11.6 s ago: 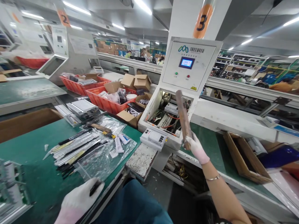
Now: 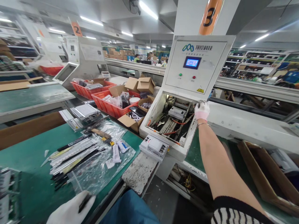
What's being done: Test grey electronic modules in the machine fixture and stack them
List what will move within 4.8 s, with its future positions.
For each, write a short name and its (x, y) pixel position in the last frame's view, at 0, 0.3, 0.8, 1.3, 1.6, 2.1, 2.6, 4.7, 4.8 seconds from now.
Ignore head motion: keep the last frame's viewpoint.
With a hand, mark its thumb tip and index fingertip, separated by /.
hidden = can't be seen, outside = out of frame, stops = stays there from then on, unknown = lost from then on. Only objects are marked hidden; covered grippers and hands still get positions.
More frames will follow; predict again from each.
right hand: (198, 104)/(197, 103) (198, 105)/(197, 103) (198, 105)/(197, 104) (198, 106)/(197, 104) (198, 106)/(197, 104) (199, 107)/(197, 105) (199, 107)/(198, 105) (197, 108)/(203, 106) (197, 108)/(203, 106)

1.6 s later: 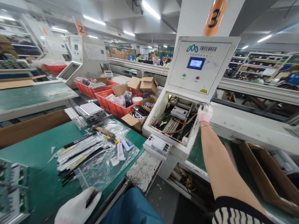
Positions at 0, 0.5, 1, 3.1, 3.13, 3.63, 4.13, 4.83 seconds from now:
right hand: (201, 107)/(200, 105) (202, 107)/(200, 105) (202, 107)/(201, 105) (200, 109)/(206, 106) (200, 109)/(206, 106) (200, 108)/(206, 106) (200, 109)/(207, 106) (149, 112)/(150, 106)

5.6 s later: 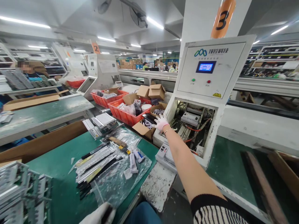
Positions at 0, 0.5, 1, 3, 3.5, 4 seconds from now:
right hand: (151, 125)/(154, 120) (152, 126)/(154, 120) (152, 126)/(154, 119) (224, 183)/(225, 177) (219, 183)/(222, 182) (270, 203)/outside

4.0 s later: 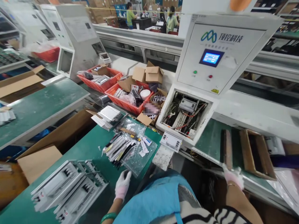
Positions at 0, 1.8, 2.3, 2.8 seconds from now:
long brown wooden stick: (228, 150) (190, 117) (191, 108) (193, 105)
left hand: (129, 171)/(130, 172) (132, 159)/(130, 159) unknown
right hand: (224, 162)/(239, 169) (187, 130)/(190, 131) (194, 111)/(190, 113) (197, 107)/(192, 108)

